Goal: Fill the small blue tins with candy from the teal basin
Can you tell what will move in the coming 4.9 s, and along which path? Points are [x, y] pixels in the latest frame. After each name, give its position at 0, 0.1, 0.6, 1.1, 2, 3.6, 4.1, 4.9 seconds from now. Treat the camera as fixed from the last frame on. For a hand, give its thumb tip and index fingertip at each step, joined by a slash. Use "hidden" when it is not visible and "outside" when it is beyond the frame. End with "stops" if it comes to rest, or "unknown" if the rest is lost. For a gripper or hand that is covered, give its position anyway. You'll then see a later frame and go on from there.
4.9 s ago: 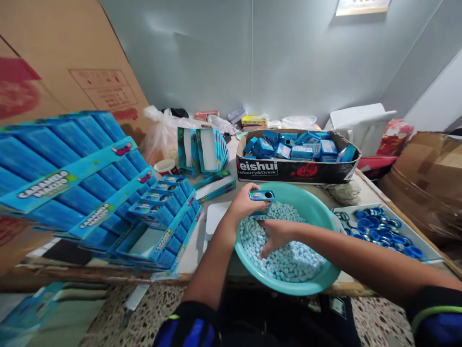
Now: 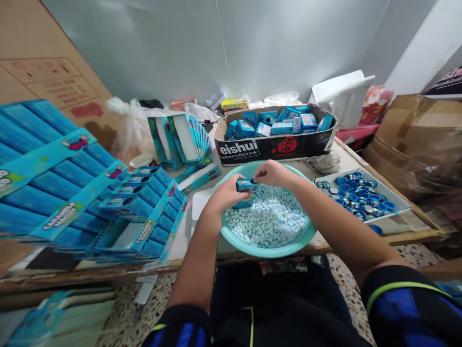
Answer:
small blue candy tin: [245, 192] [244, 191] [238, 176] [244, 180] [249, 187] hidden hidden [242, 184]
left hand: [252, 195]/[246, 184] [252, 195]/[247, 183] [245, 177]/[234, 168] [248, 185]/[240, 174] [255, 193]/[253, 179] unknown
right hand: [253, 183]/[253, 183] [249, 183]/[247, 177] [247, 216]/[250, 197] [247, 222]/[250, 210] [251, 157]/[258, 160] unknown

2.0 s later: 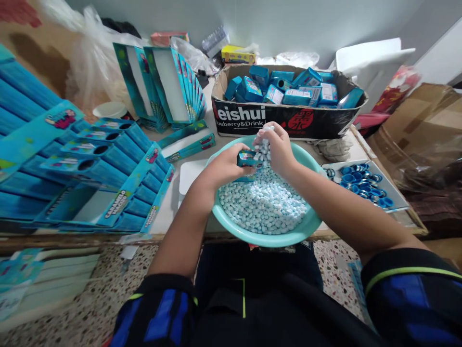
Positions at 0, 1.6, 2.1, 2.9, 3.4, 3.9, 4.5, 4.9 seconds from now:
small blue candy tin: [247, 164] hidden hidden [240, 159] [221, 140] [193, 170] stops

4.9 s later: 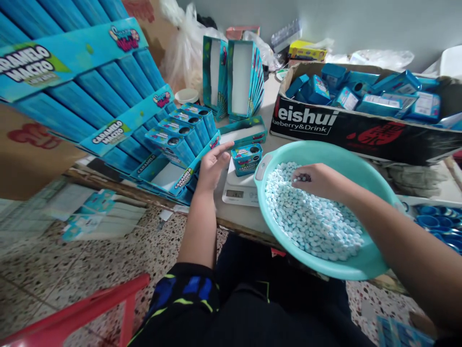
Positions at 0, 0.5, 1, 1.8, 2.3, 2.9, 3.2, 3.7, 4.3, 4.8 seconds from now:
small blue candy tin: [247, 160] [247, 160] [244, 160] [242, 161] [244, 162] [297, 164] [292, 168] [302, 178] [304, 175] [298, 171]
left hand: [227, 153]/[232, 144] [230, 157]/[232, 146] [247, 165]/[242, 148] [245, 163]/[226, 135] [250, 166]/[238, 145] [301, 175]/[298, 154] [296, 172]/[293, 151] [312, 188]/[306, 162] [315, 179]/[317, 160] [303, 177]/[303, 165]
right hand: [294, 183]/[293, 186] [299, 181]/[295, 179] [266, 150]/[263, 149] [255, 151]/[248, 154] [272, 152]/[270, 151] [269, 205]/[274, 204] [285, 195]/[290, 199] [337, 136]/[336, 147] [345, 136]/[345, 140] [337, 140]/[330, 150]

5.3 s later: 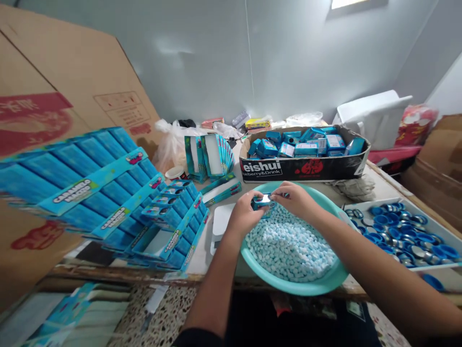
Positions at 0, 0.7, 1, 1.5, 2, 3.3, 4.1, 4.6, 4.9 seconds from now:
small blue candy tin: [263, 203] [264, 206] [268, 212] [236, 193] [224, 209] [224, 210] [223, 202] [237, 209] [228, 203]
left hand: [266, 209]/[264, 200] [269, 213]/[266, 203] [276, 216]/[272, 208] [243, 198]/[235, 191] [230, 213]/[219, 203] [209, 212]/[212, 195] [229, 208]/[222, 197] [230, 211]/[243, 202] [235, 209]/[224, 191]
right hand: [272, 197]/[270, 201] [271, 197]/[269, 203] [273, 206]/[276, 195] [273, 203]/[274, 201] [276, 236]/[274, 230] [271, 248]/[273, 242] [265, 213]/[267, 218] [269, 213]/[270, 215] [269, 234]/[267, 232]

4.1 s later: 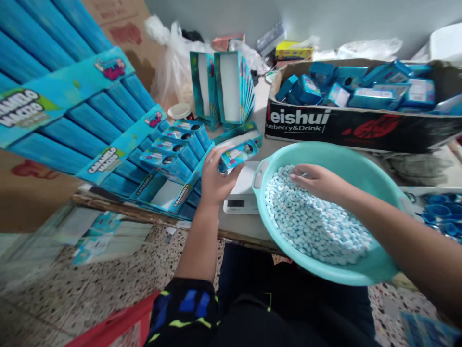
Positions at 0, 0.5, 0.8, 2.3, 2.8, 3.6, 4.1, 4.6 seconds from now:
small blue candy tin: [239, 155] [258, 167] [245, 157] [245, 168] [245, 168] [245, 168] [241, 165] [258, 161]
left hand: [245, 164]/[237, 148] [248, 168]/[268, 159] [253, 167]/[241, 140] [243, 276]/[273, 269] [208, 311]/[259, 283] [191, 218]/[198, 200] [250, 173]/[229, 141] [256, 175]/[274, 162]
right hand: [289, 176]/[289, 181] [293, 177]/[293, 179] [290, 201]/[286, 196] [306, 190]/[298, 186] [344, 332]/[272, 259] [273, 283]/[252, 280] [292, 178]/[293, 169] [282, 185]/[281, 172]

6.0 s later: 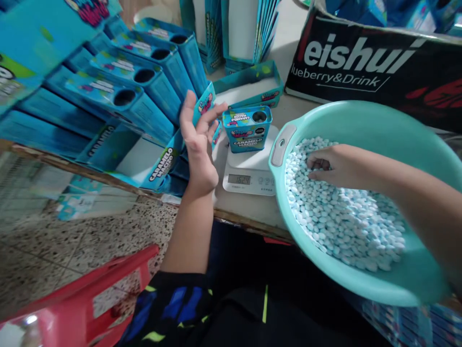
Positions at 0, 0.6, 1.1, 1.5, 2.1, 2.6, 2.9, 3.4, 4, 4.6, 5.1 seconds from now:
small blue candy tin: [247, 129] [247, 118] [275, 141] [260, 125] [246, 132] [246, 132] [245, 132] [259, 115] [251, 131] stops
left hand: [192, 139]/[203, 93] [257, 139]/[239, 106] [264, 154]/[296, 144] [262, 140]/[255, 110] [203, 131]/[214, 94] [203, 129]/[220, 103] [241, 142]/[232, 111] [263, 137]/[255, 95] [254, 145]/[244, 122] [216, 127]/[228, 114] [212, 124]/[226, 115]
right hand: [309, 176]/[312, 175] [305, 172]/[307, 174] [302, 172]/[304, 171] [297, 171]/[305, 173] [309, 175]/[307, 175] [312, 165]/[311, 166] [313, 164]/[310, 165] [318, 174]/[309, 176] [304, 180]/[306, 176] [312, 190]/[306, 179] [317, 185]/[313, 180]

